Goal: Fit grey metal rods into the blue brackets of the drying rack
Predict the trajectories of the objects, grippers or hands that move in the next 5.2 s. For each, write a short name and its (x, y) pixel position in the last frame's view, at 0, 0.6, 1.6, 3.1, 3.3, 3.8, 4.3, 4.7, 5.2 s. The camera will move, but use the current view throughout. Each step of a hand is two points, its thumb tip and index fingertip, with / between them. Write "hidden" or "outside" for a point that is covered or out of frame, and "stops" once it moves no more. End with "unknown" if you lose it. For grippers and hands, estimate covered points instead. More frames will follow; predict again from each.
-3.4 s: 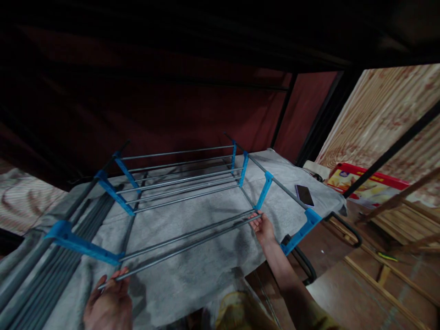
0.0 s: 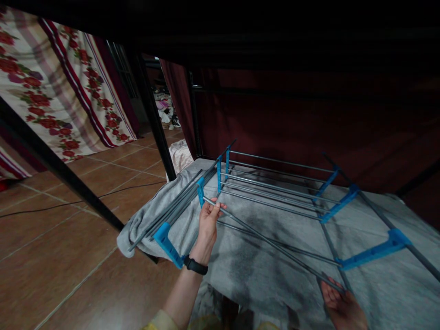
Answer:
grey metal rod: (265, 239) (260, 233) (250, 226) (237, 211) (238, 211) (243, 198) (277, 224) (263, 239) (269, 246)
left hand: (221, 203)/(217, 201) (227, 201)/(224, 198) (233, 206)/(228, 200) (238, 207)/(237, 202) (242, 211)/(240, 205) (257, 222)/(256, 216) (248, 235)/(255, 230) (235, 241)/(247, 237) (237, 240)/(245, 239)
right hand: (337, 295)/(337, 283) (329, 288)/(330, 280) (315, 281)/(314, 283) (285, 282)/(283, 279) (278, 282)/(277, 281) (263, 272)/(260, 275) (303, 250)/(298, 244) (323, 246)/(319, 243) (332, 260)/(332, 262)

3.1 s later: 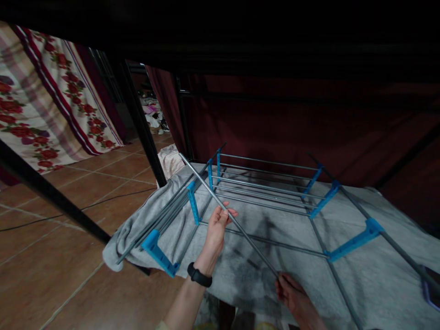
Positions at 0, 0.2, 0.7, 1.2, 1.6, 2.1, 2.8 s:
grey metal rod: (228, 214) (229, 213) (234, 200) (268, 223) (255, 239) (262, 245) (258, 254)
left hand: (229, 209)/(228, 204) (233, 212)/(231, 207) (247, 222)/(247, 216) (241, 236)/(247, 231) (228, 244)/(240, 238) (230, 242)/(238, 241) (227, 250)/(237, 248)
right hand: (278, 279)/(277, 277) (271, 280)/(271, 280) (256, 272)/(254, 275) (292, 246)/(288, 241) (310, 241)/(307, 238) (320, 253)/(320, 255) (314, 267)/(316, 269)

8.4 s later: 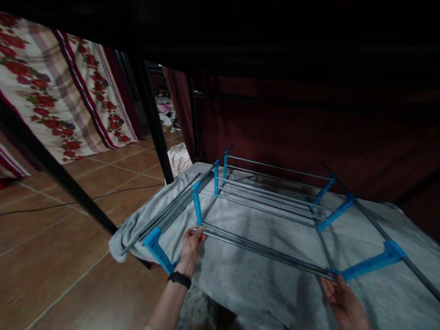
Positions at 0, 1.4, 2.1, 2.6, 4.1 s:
grey metal rod: (256, 250) (261, 261) (262, 259) (262, 258) (249, 228)
left hand: (202, 229)/(198, 229) (199, 228)/(199, 227) (199, 223)/(200, 227) (200, 223)/(199, 226) (265, 236)/(260, 234)
right hand: (332, 279)/(335, 278) (340, 293)/(346, 297) (341, 291)/(348, 292) (341, 291)/(346, 293) (312, 288)/(312, 298)

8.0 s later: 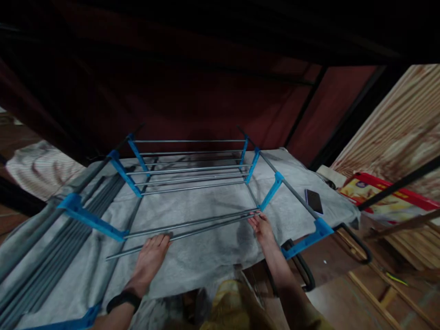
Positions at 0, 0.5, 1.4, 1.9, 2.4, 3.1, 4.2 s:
grey metal rod: (192, 234) (194, 233) (209, 233) (213, 232) (213, 232) (208, 228) (190, 232)
left hand: (168, 243)/(170, 241) (164, 246)/(168, 241) (165, 249)/(175, 243) (165, 249)/(174, 242) (166, 248)/(174, 242) (138, 248)/(139, 243) unknown
right hand: (254, 214)/(258, 214) (258, 210)/(262, 216) (266, 216)/(267, 214) (267, 216)/(267, 216) (266, 218)/(268, 216) (264, 214)/(266, 215) (257, 203)/(259, 207)

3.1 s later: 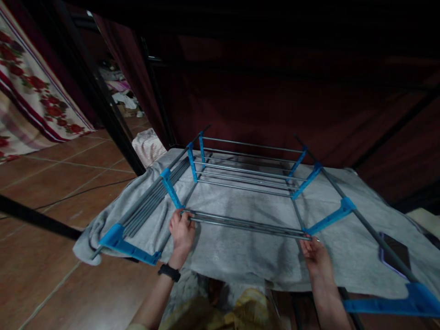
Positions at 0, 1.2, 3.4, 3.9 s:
grey metal rod: (246, 227) (230, 224) (236, 194) (235, 185)
right hand: (311, 238)/(314, 241) (306, 223)/(307, 228) (308, 170)/(306, 172) (308, 167)/(304, 168)

